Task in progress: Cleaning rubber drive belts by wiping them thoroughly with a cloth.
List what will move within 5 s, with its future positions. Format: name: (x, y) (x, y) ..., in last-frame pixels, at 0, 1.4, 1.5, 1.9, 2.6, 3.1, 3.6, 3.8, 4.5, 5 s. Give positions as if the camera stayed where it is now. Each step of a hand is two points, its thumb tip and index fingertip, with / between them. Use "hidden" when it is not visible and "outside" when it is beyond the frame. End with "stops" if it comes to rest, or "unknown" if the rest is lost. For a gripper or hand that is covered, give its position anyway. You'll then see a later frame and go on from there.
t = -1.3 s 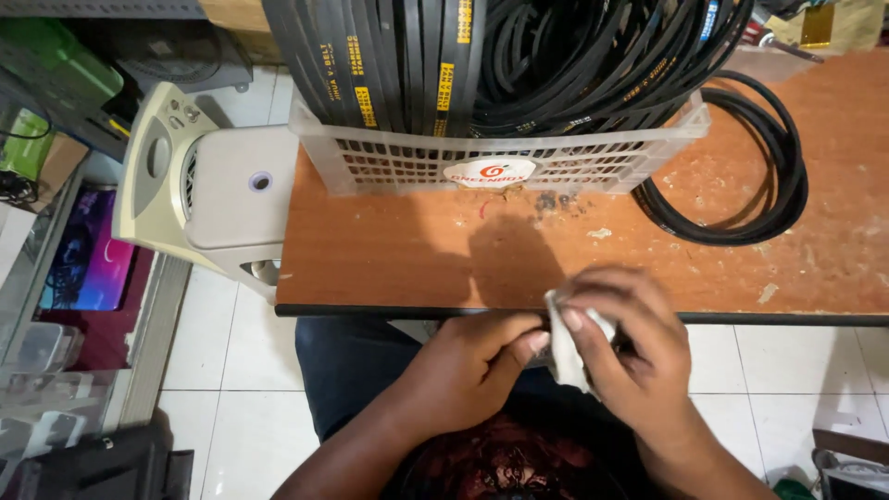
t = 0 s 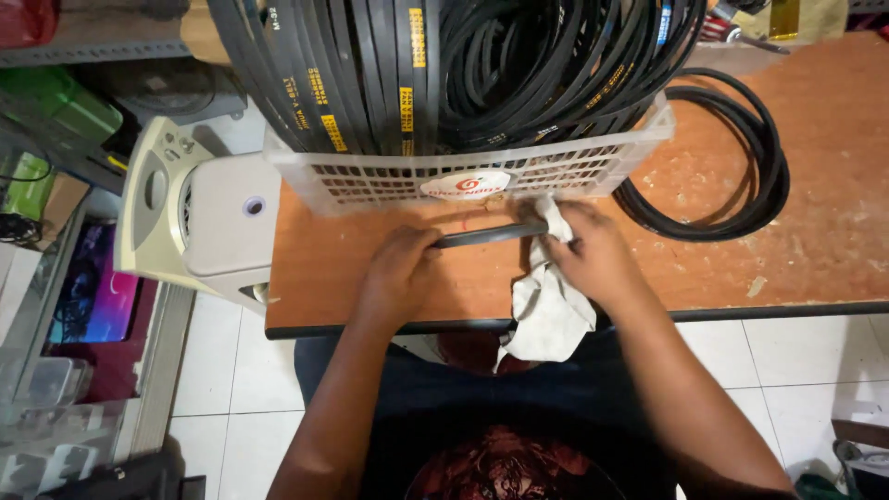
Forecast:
white wiping cloth: (550, 299) (619, 177) (575, 193) (566, 226) stops
small black rubber belt: (493, 235) (507, 241) (502, 246) stops
right hand: (543, 235)/(546, 214) (602, 183)/(633, 144) (574, 200)/(583, 161) (574, 212)/(574, 195) (574, 217)/(582, 197) (573, 218)/(576, 200) (572, 222)/(578, 201) (572, 222)/(578, 201) (575, 218)/(581, 198) (567, 218)/(574, 197)

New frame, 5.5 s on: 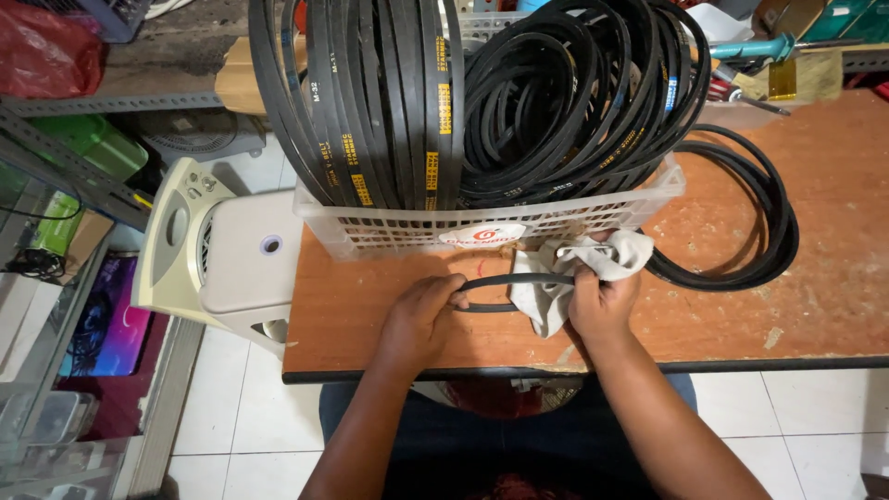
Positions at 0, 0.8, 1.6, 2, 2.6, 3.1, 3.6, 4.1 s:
white wiping cloth: (576, 271) (577, 271) (575, 270) (610, 276) (610, 289) (597, 293) stops
right hand: (584, 260)/(587, 240) (579, 260)/(582, 241) (592, 256)/(600, 238) (623, 273)/(644, 259) (632, 290)/(650, 276) (616, 303)/(637, 282) (612, 304)/(631, 283) (610, 306)/(628, 283)

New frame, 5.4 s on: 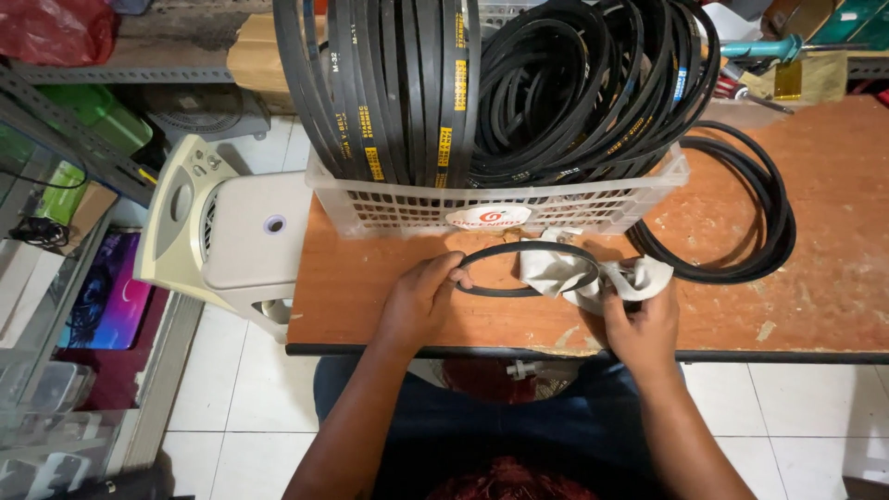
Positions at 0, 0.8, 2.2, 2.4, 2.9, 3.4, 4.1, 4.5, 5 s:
white wiping cloth: (594, 275) (593, 274) (605, 277) (639, 263) (534, 260) (605, 284) (658, 278) (634, 313) (608, 312)
small black rubber belt: (526, 269) (527, 268) (529, 267) (530, 267) (503, 270) (531, 268) (521, 271) (520, 284) (522, 285)
right hand: (616, 290)/(632, 266) (610, 290)/(628, 269) (623, 287)/(644, 265) (673, 261)/(697, 242) (508, 278)/(503, 227) (632, 290)/(643, 260) (692, 278)/(710, 250) (620, 306)/(634, 270) (596, 303)/(599, 295)

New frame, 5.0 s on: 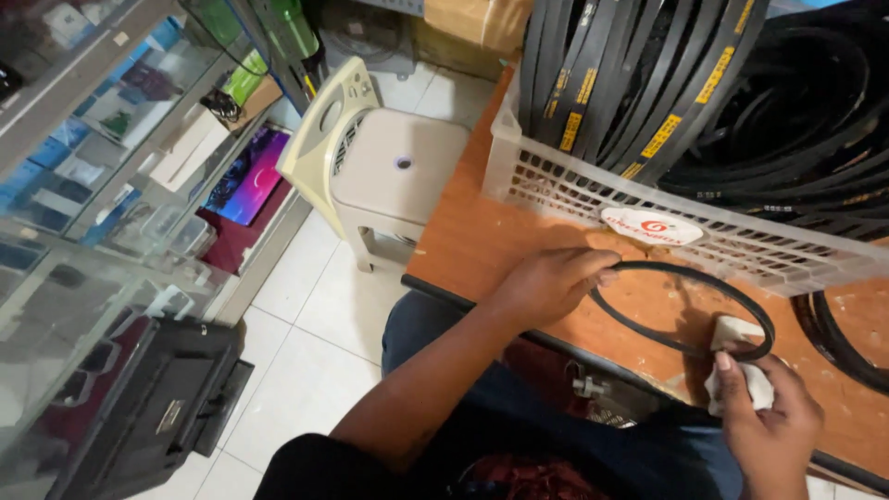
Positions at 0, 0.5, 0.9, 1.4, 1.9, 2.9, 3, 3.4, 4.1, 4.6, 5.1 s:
white wiping cloth: (740, 372) (877, 468) (865, 458) (765, 363) (728, 344) (726, 340) (721, 442) (725, 420) (758, 430) (724, 413) (722, 406)
small black rubber belt: (681, 308) outside outside stops
black rubber belt: hidden hidden hidden hidden hidden hidden hidden (836, 430) (661, 299) (637, 315) (639, 309)
left hand: (603, 278)/(616, 260) (604, 276)/(614, 258) (620, 280)/(619, 274) (648, 308)/(652, 294) (780, 179)/(772, 163) outside outside (853, 344)/(825, 369) (614, 241)/(624, 215) (602, 265)/(608, 227) (590, 256)/(579, 250)
right hand: (729, 358)/(736, 351) outside outside (721, 338)/(754, 323) (695, 323)/(713, 316) (706, 319)/(711, 312) (710, 315)/(714, 308) (753, 334)/(759, 315) (740, 347)/(738, 343) (727, 341)/(726, 327) (730, 340)/(732, 337)

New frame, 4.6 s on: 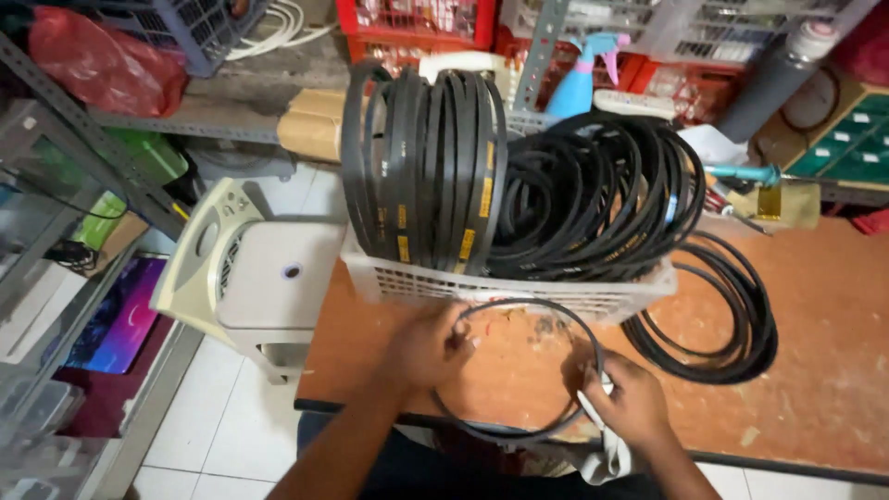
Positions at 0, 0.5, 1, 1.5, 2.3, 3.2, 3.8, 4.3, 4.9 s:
white wiping cloth: (606, 433) (603, 428) (599, 434) (602, 418) (600, 420) (574, 406) (574, 406) (585, 413) (582, 420)
left hand: (474, 337)/(473, 301) (463, 331)/(454, 329) (467, 330)/(462, 310) (471, 333)/(467, 309) (469, 338)/(465, 305) (445, 328)/(446, 306) (446, 324)/(447, 305) (447, 311)/(447, 302) (445, 320)/(448, 304)
right hand: (590, 370)/(588, 357) (592, 369)/(595, 364) (582, 361)/(599, 374) (584, 355)/(600, 373) (588, 360)/(590, 350) (572, 352)/(571, 345) (571, 337)/(564, 351) (572, 336)/(568, 339) (569, 350)/(572, 350)

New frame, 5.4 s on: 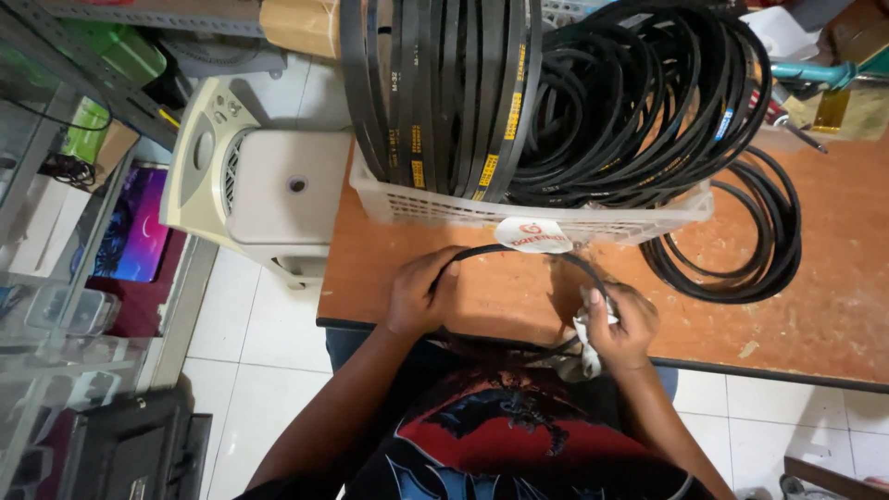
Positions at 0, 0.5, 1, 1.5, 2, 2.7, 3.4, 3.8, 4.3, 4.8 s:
white wiping cloth: (588, 342) (586, 330) (584, 327) (575, 325) (662, 294) (600, 272) (586, 270) (623, 287) (544, 315) (593, 340)
black rubber belt: (517, 297) (516, 277) (553, 278) (583, 280) (549, 279) (558, 288) (559, 300) (547, 303) (554, 333) (559, 328)
left hand: (456, 263)/(463, 244) (456, 244)/(461, 226) (513, 293)/(499, 250) (546, 345)/(527, 265) (514, 294)/(517, 260) (516, 259)/(529, 258) (518, 268)/(520, 270) (511, 270)/(514, 269) (536, 304)/(554, 301) (552, 308)/(565, 296)
right hand: (597, 290)/(596, 289) (583, 264)/(584, 267) (600, 289)/(590, 296) (613, 323)/(584, 293) (678, 299)/(719, 287) (600, 315)/(590, 282) (586, 304)/(581, 254) (623, 294)/(622, 274) (529, 314)/(526, 300) (580, 327)/(590, 332)

